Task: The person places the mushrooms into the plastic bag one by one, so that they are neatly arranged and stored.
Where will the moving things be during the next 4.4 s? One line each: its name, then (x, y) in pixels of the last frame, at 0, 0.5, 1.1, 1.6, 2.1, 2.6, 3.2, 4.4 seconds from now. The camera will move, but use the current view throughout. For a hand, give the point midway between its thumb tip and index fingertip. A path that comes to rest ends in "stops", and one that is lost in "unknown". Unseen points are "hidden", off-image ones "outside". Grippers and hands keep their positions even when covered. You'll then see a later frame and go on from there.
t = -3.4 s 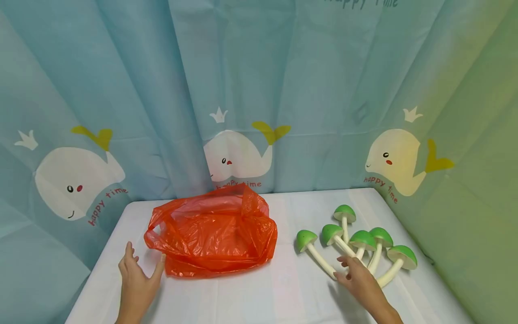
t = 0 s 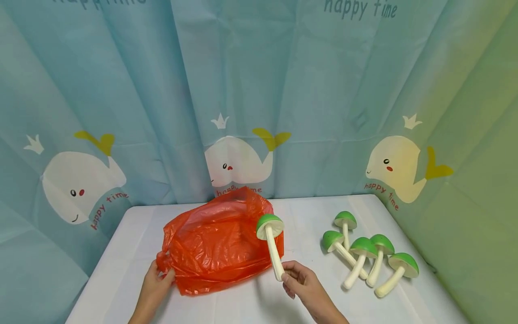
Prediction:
red plastic bag: (223, 243) (223, 243) (233, 243) (241, 248) (240, 248) (239, 247) (239, 247) (238, 253)
green-capped toy mushroom: (272, 243) (252, 246) (252, 250) (244, 247) (230, 242) (221, 236) (212, 240) (204, 247)
left hand: (167, 263) (162, 246) (180, 246) (186, 248) (182, 243) (176, 253) (175, 255) (170, 257)
right hand: (279, 273) (258, 274) (257, 278) (249, 274) (231, 265) (221, 258) (215, 262) (201, 272)

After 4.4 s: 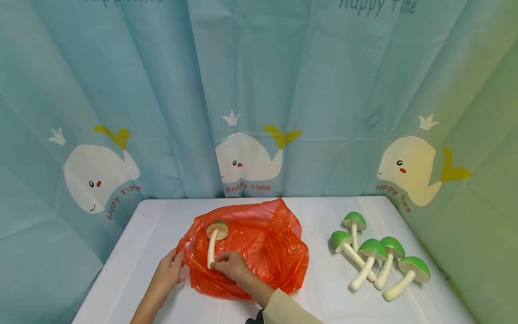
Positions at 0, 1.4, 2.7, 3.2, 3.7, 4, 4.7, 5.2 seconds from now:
green-capped toy mushroom: (369, 262) (369, 262) (369, 262) (368, 261) (370, 258) (372, 255) (369, 249) (357, 243)
right hand: (210, 266) (234, 259) (364, 294) (357, 289) unknown

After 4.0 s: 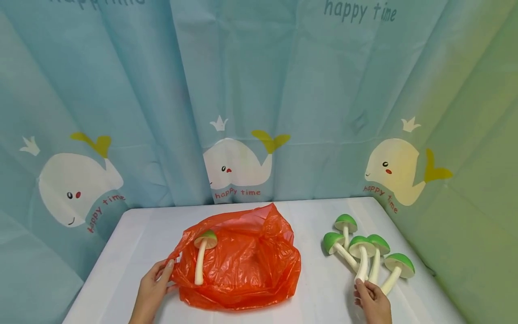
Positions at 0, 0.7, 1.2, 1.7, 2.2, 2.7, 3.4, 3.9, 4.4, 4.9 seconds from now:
green-capped toy mushroom: (363, 257) (361, 251) (348, 245) (344, 239) (300, 243) (245, 249) (237, 247) (234, 241) (228, 244) (227, 252)
right hand: (360, 282) (356, 276) (343, 276) (335, 271) (292, 280) (251, 286) (236, 276) (227, 268) (224, 272) (221, 281)

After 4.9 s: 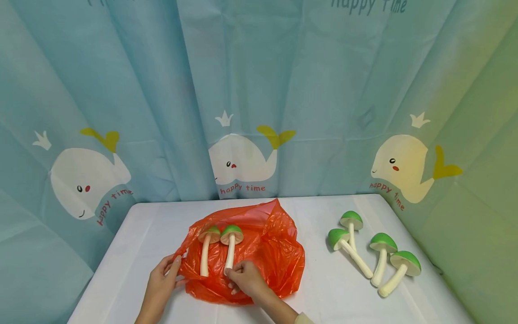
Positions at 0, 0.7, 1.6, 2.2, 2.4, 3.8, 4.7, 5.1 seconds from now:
right hand: (226, 275) (222, 283) (221, 291) (231, 269) (236, 268) (331, 256) (368, 271) (367, 273)

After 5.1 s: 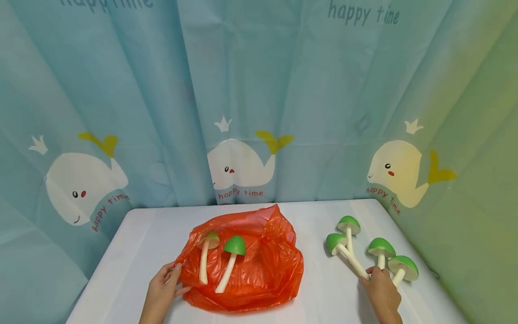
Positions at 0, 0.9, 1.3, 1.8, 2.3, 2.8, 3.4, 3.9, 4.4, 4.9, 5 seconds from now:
green-capped toy mushroom: (345, 253) (342, 244) (339, 239) (337, 236) (320, 227) (284, 228) (245, 255) (253, 259) (240, 250) stops
right hand: (365, 277) (345, 271) (341, 267) (335, 259) (326, 254) (289, 265) (245, 289) (249, 291) (239, 281) (243, 276) (243, 276)

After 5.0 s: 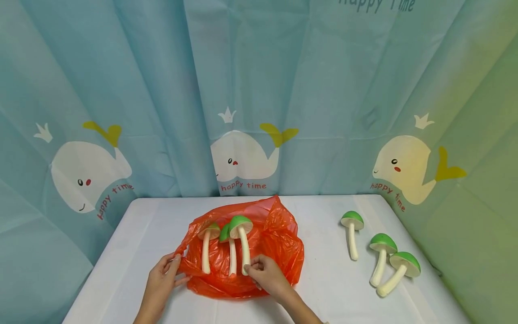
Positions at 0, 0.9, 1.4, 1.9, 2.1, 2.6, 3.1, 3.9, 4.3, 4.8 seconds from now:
green-capped toy mushroom: (244, 240) (255, 237) (253, 240) (250, 235) (254, 234) (253, 239) (254, 243) (255, 247) stops
right hand: (245, 268) (252, 263) (250, 268) (249, 263) (252, 263) (250, 266) (249, 272) (247, 277) (251, 273) (268, 262)

